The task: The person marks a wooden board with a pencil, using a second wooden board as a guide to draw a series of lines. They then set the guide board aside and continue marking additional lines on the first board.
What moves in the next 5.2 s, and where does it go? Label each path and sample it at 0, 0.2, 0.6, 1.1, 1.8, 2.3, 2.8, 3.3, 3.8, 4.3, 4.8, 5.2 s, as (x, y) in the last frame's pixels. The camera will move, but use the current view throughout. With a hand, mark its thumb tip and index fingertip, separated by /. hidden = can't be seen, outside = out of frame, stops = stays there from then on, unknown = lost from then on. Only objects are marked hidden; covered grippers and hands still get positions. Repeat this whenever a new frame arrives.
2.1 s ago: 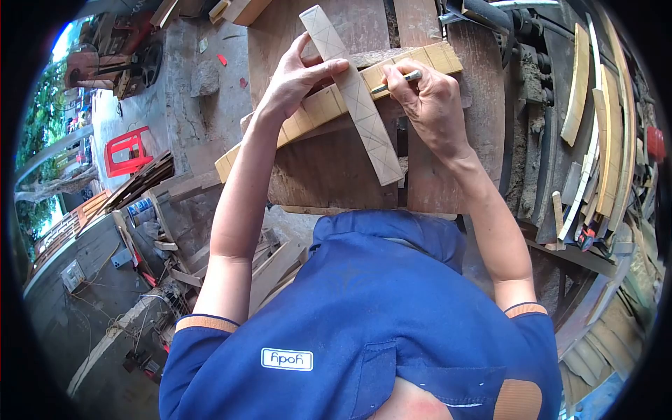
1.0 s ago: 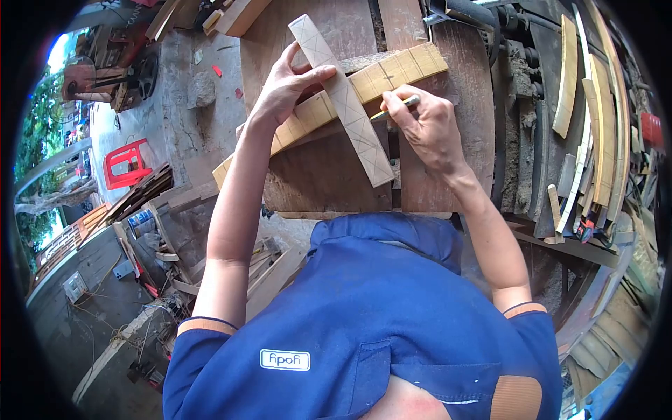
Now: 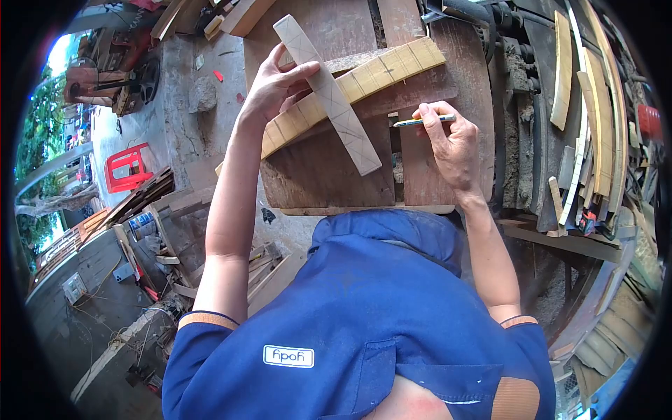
pale wooden guide board: (329, 93) (329, 94) (329, 94) (329, 95) (329, 94) (330, 95) (329, 95) (329, 95) (329, 94) (329, 95) (312, 96) (310, 97)
pencil: (423, 121) (422, 121) (421, 118) (417, 112) (416, 110) (410, 107) (360, 71) (365, 83) (368, 88) (383, 107) (402, 115) (403, 116)
left hand: (315, 65)/(301, 45) (317, 64)/(303, 45) (316, 64)/(302, 45) (316, 64)/(303, 45) (318, 66)/(302, 44) (317, 65)/(302, 44) (317, 66)/(303, 44) (318, 66)/(303, 44) (317, 64)/(304, 43) (316, 65)/(302, 44) (298, 67)/(288, 45) (299, 70)/(285, 47)
right hand: (423, 108)/(419, 117) (422, 106)/(417, 115) (420, 105)/(416, 113) (415, 99)/(411, 108) (414, 95)/(410, 105) (407, 91)/(404, 101) (353, 66)/(355, 69) (355, 73)/(358, 78) (359, 79)/(363, 84) (374, 98)/(376, 106) (398, 104)/(395, 111) (399, 104)/(396, 113)

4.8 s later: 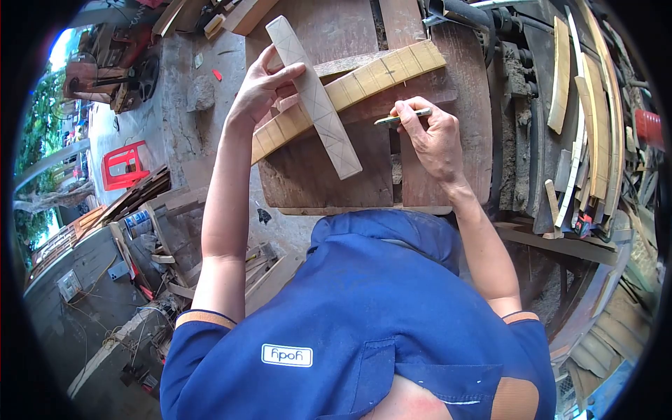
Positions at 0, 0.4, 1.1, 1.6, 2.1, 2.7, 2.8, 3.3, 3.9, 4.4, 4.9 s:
pale wooden guide board: (313, 96) (311, 97) (314, 99) (314, 99) (314, 100) (315, 100) (315, 100) (314, 100) (314, 99) (305, 101) (300, 105)
pencil: (403, 117) (404, 117) (399, 116) (360, 89) (357, 82) (353, 82) (349, 78) (344, 86) (340, 77) (369, 102) (381, 107)
left hand: (301, 66)/(290, 44) (301, 69)/(288, 47) (304, 71)/(291, 51) (304, 72)/(292, 50) (303, 72)/(291, 51) (303, 71)/(291, 51) (303, 71)/(292, 51) (303, 72)/(291, 51) (302, 71)/(291, 51) (289, 72)/(281, 52) (286, 79)/(276, 57)
right hand: (399, 105)/(396, 113) (400, 105)/(397, 114) (394, 103)/(392, 113) (354, 79)/(354, 86) (350, 72)/(350, 80) (344, 72)/(346, 78) (342, 68)/(345, 74) (337, 76)/(341, 82) (332, 66)/(336, 72) (362, 93)/(363, 103) (375, 95)/(374, 104)

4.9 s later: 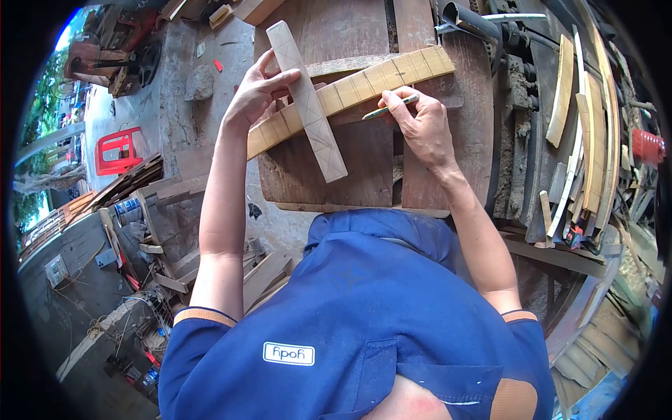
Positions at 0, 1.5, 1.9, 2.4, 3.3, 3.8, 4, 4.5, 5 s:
pale wooden guide board: (307, 100) (308, 99) (309, 99) (309, 98) (308, 99) (308, 99) (307, 98) (285, 109) (295, 103)
pencil: (391, 108) (390, 108) (391, 108) (357, 86) (346, 102) (343, 93) (351, 104) stops
left hand: (297, 71)/(287, 49) (300, 70)/(289, 48) (300, 70)/(291, 49) (301, 70)/(291, 48) (302, 70)/(292, 49) (301, 70)/(292, 49) (298, 70)/(290, 50) (272, 83)/(264, 60) (283, 78)/(275, 57)
right hand: (387, 96)/(384, 104) (387, 96)/(383, 104) (387, 96)/(382, 104) (352, 75)/(349, 83) (337, 88)/(337, 94) (333, 84)/(336, 92) (341, 97)/(344, 108) (349, 86)/(346, 99) (347, 88)/(346, 99)

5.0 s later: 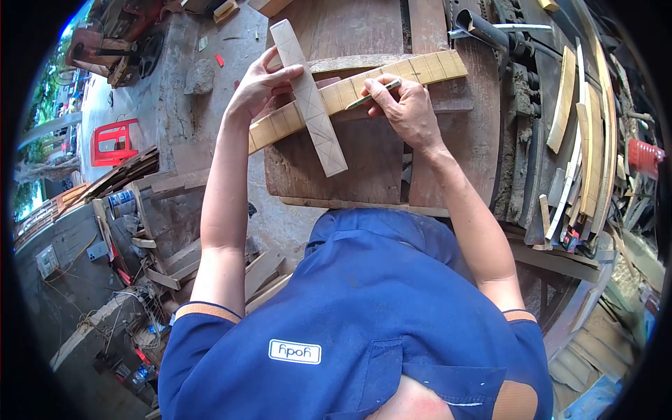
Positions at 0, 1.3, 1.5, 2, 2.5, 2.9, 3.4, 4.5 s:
pencil: (373, 96) (371, 95) (362, 88) (338, 77) (348, 99) (340, 83) (357, 90) (359, 87)
left hand: (299, 69)/(290, 48) (300, 70)/(290, 49) (299, 70)/(289, 50) (299, 71)/(289, 48) (301, 70)/(290, 49) (301, 70)/(289, 49) (285, 73)/(277, 53) (286, 76)/(276, 55)
right hand: (368, 82)/(364, 94) (365, 82)/(361, 93) (355, 74)/(352, 86) (331, 65)/(333, 74) (336, 85)/(341, 95) (331, 74)/(336, 84) (349, 75)/(349, 91) (352, 74)/(350, 85)

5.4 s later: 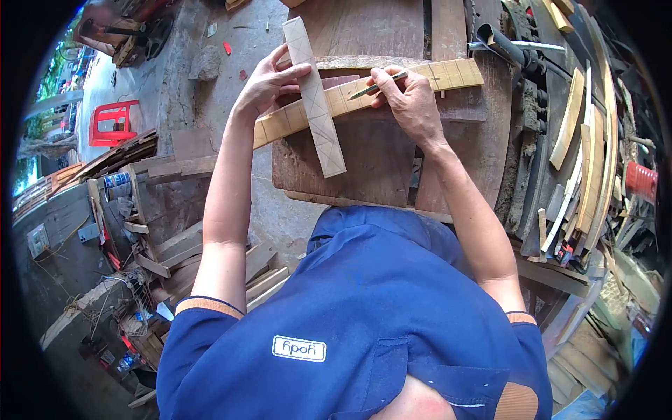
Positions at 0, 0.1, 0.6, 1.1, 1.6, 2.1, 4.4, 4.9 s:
pale wooden guide board: (313, 96) (313, 96) (313, 96) (314, 96) (314, 96) (313, 96) (299, 102) (299, 101)
pencil: (377, 87) (370, 84) (348, 83) (351, 95) (352, 98) (358, 108) (362, 105) (330, 90)
left hand: (308, 68)/(298, 44) (308, 68)/(298, 45) (309, 67)/(298, 44) (309, 68)/(299, 44) (308, 67)/(298, 45) (306, 67)/(298, 45) (291, 75)/(282, 52) (291, 74)/(282, 52)
right hand: (372, 71)/(368, 84) (365, 69)/(360, 81) (340, 73)/(341, 79) (341, 84)/(344, 92) (343, 85)/(344, 94) (350, 98)/(350, 108) (354, 94)/(353, 104) (319, 82)/(321, 86)

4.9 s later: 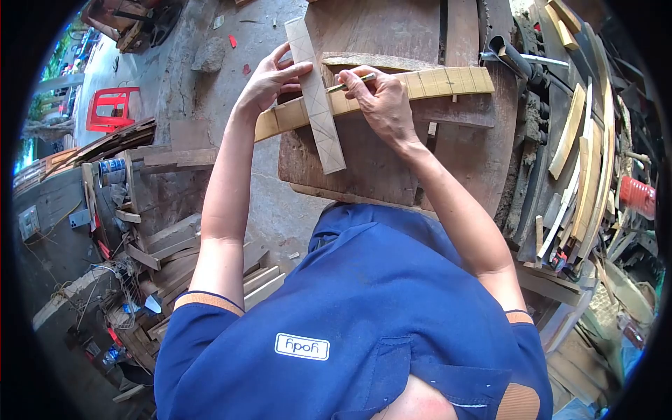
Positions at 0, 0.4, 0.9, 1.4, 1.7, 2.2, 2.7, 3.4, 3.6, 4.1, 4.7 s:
pale wooden guide board: (314, 93) (315, 94) (315, 94) (314, 94) (314, 94) (313, 95) (293, 101) (301, 99) stops
pencil: (351, 83) (349, 83) (349, 94) (349, 99) (345, 86) (350, 105) (372, 95) (371, 94) (371, 94) (353, 91) (331, 87)
left hand: (309, 65)/(300, 44) (310, 65)/(300, 43) (310, 65)/(300, 43) (309, 65)/(300, 43) (310, 65)/(300, 43) (310, 65)/(300, 44) (288, 70)/(282, 50) (295, 71)/(287, 49) stops
right hand: (342, 74)/(342, 79) (341, 74)/(341, 77) (341, 86)/(341, 87) (338, 88)/(340, 89) (336, 82)/(340, 86) (341, 99)/(345, 104) (366, 83)/(362, 91) (366, 83)/(362, 91) (367, 82)/(362, 91) (347, 79)/(343, 85) (320, 81)/(323, 84)

